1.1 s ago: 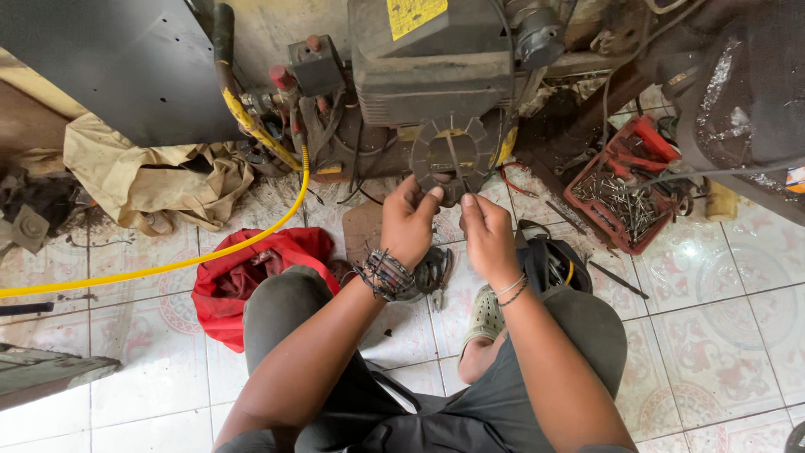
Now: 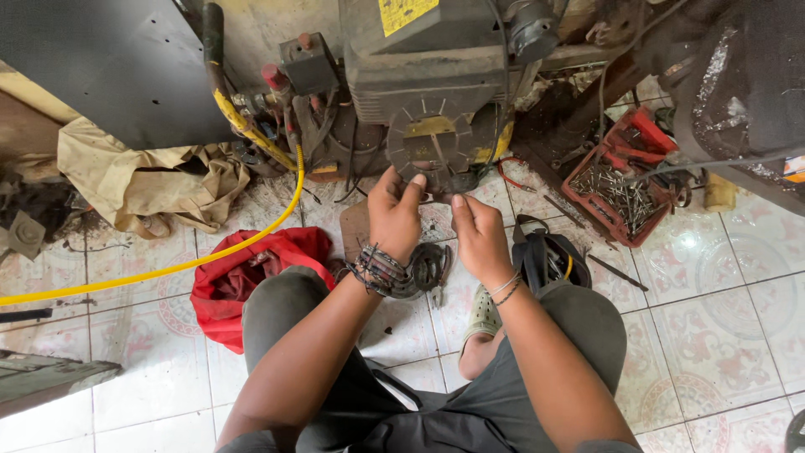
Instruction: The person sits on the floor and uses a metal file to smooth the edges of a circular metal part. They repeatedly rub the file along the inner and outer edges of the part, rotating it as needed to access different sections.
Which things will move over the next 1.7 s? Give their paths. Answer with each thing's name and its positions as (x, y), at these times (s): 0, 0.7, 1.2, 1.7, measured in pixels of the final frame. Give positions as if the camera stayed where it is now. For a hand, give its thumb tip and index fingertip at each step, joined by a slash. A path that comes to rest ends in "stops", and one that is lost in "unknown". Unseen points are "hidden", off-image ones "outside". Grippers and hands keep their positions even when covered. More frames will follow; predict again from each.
slotted circular metal ring: (429, 141) (423, 138) (391, 122) (400, 126)
thin metal file: (443, 166) (439, 167) (427, 205) (433, 202)
left hand: (418, 177)/(426, 162) (411, 176)/(420, 162) (390, 162)/(395, 148) (393, 165)/(400, 151)
right hand: (459, 195)/(455, 232) (459, 200)/(448, 230) (456, 205)/(445, 228) (466, 202)/(440, 201)

